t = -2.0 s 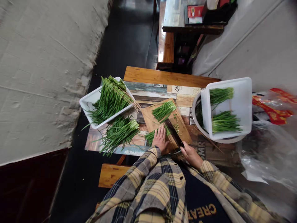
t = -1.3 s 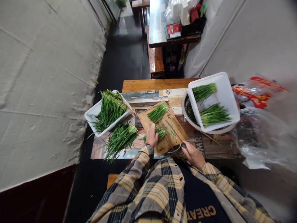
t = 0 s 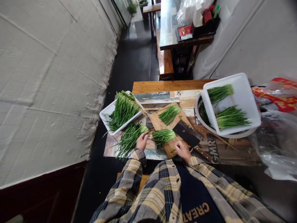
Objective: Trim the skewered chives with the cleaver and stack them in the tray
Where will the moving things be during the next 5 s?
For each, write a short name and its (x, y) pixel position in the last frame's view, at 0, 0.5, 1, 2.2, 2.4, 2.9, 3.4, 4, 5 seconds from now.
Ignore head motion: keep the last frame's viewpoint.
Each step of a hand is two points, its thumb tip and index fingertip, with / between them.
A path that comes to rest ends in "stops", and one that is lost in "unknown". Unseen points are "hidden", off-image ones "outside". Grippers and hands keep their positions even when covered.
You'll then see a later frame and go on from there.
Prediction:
skewer of chives: (163, 136) (167, 136) (166, 138) (189, 129) (193, 123) (200, 124) (204, 118) (201, 127) (226, 112)
left hand: (148, 134)/(148, 133) (165, 127)/(167, 123) (167, 130)/(168, 131) (209, 126)/(202, 127) (221, 124)/(217, 117) (238, 124)/(224, 125) (201, 146)/(196, 139) (228, 131)/(222, 124) (219, 92)/(205, 89)
right hand: (176, 146)/(175, 146) (175, 146)/(174, 146) (178, 144)/(176, 145) (222, 128)/(215, 132) (229, 124)/(223, 129) (247, 121)/(236, 111) (254, 98)/(243, 99) (226, 110)/(218, 112) (242, 81)/(238, 76)

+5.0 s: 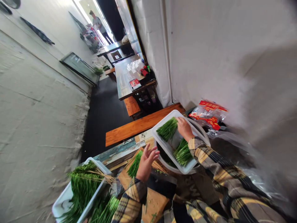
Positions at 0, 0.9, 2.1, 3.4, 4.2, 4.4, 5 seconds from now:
cleaver: (163, 185) (163, 185) (168, 185) (178, 196) (179, 189) (175, 187) (153, 192)
skewer of chives: (105, 211) (105, 211) (114, 217) (140, 177) (148, 165) (149, 170) (146, 175)
left hand: (154, 151)/(150, 144) (142, 179)/(139, 174) outside/(103, 217) (139, 178)/(137, 181) (150, 164)/(148, 163) (142, 167)/(142, 165) (146, 203)/(132, 191)
right hand: (178, 123)/(174, 119) (171, 138)/(167, 133) (180, 211)/(183, 200) outside/(194, 217) (201, 216)/(196, 208) (198, 214)/(192, 206) (168, 219)/(168, 214)

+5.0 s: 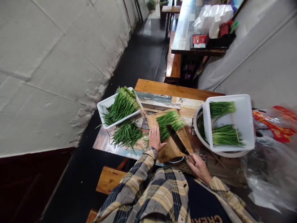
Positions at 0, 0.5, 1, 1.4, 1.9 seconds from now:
cleaver: (177, 139) (172, 137) (167, 138) stops
left hand: (165, 142)/(158, 128) (157, 137)/(159, 130) stops
right hand: (188, 160)/(187, 158) (179, 158)/(180, 158) (174, 155)/(174, 153) stops

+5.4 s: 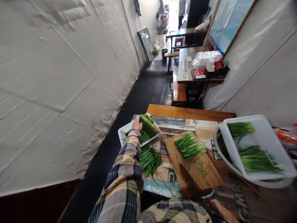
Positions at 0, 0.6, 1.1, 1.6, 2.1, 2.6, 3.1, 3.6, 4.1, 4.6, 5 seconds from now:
cleaver: hidden hidden hidden (206, 180) (210, 174) (212, 170) (212, 171) (220, 177) (212, 173) (201, 165) (194, 164)
skewer of chives: (146, 126) (147, 124) (143, 132) (188, 150) (207, 149) (205, 146) (203, 144) (202, 150) (194, 150) stops
left hand: (140, 123)/(138, 116) (141, 124)/(140, 121) (136, 128)/(133, 126) (180, 141)/(178, 140) (204, 148)/(201, 146) (202, 146)/(200, 137) (197, 153)/(199, 143) (186, 155)/(180, 144) (195, 167)/(188, 150) (183, 162)/(182, 151) (181, 159)/(182, 155)

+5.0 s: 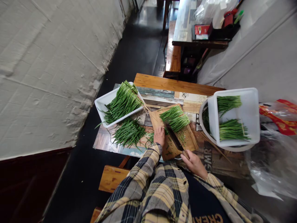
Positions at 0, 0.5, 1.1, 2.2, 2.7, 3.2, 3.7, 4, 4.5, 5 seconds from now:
cleaver: (174, 137) (183, 135) (177, 140) (173, 145) (190, 134) (181, 143) (189, 150) (198, 150) (206, 150) (207, 157)
skewer of chives: (178, 123) (178, 125) (178, 125) (178, 125) (178, 125) (178, 125) (178, 125) (178, 125) (181, 120) (183, 126)
handful of cut chive tips: hidden (153, 139) (153, 143) (154, 143) (160, 138) (128, 126) hidden hidden hidden hidden
left hand: (163, 132)/(165, 128) (166, 135)/(167, 135) (165, 136)/(166, 136) (167, 140)/(169, 138) (161, 140)/(162, 140) (132, 129)/(131, 124) (154, 133)/(154, 128) (173, 125)/(173, 121) (187, 119)/(184, 115) (190, 123)/(188, 122)
right hand: (183, 156)/(183, 157) (191, 158)/(191, 156) (187, 159)/(188, 158) (182, 152)/(181, 149) (196, 158)/(196, 156) (189, 169)/(189, 165) (195, 173)/(195, 170) (207, 175)/(204, 171) (215, 174)/(212, 170) (219, 172)/(216, 169)

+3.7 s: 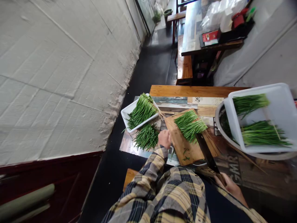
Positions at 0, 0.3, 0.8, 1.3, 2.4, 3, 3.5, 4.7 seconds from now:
cleaver: (207, 153) (217, 153) (227, 154) (230, 162) (203, 147) (199, 148) (199, 149) (193, 145)
skewer of chives: (194, 129) (194, 129) (197, 123) (199, 129) hidden (181, 146) (178, 148) (177, 148)
left hand: (170, 136)/(170, 131) (187, 127)/(187, 124) (202, 122)/(199, 118) (206, 126)/(204, 124) unknown
right hand: (215, 177)/(216, 175) (230, 180)/(227, 177) (241, 182)/(237, 177) (248, 181)/(243, 177) (224, 171)/(225, 173) (217, 170)/(218, 171) (212, 170)/(211, 168) (205, 159)/(205, 156)

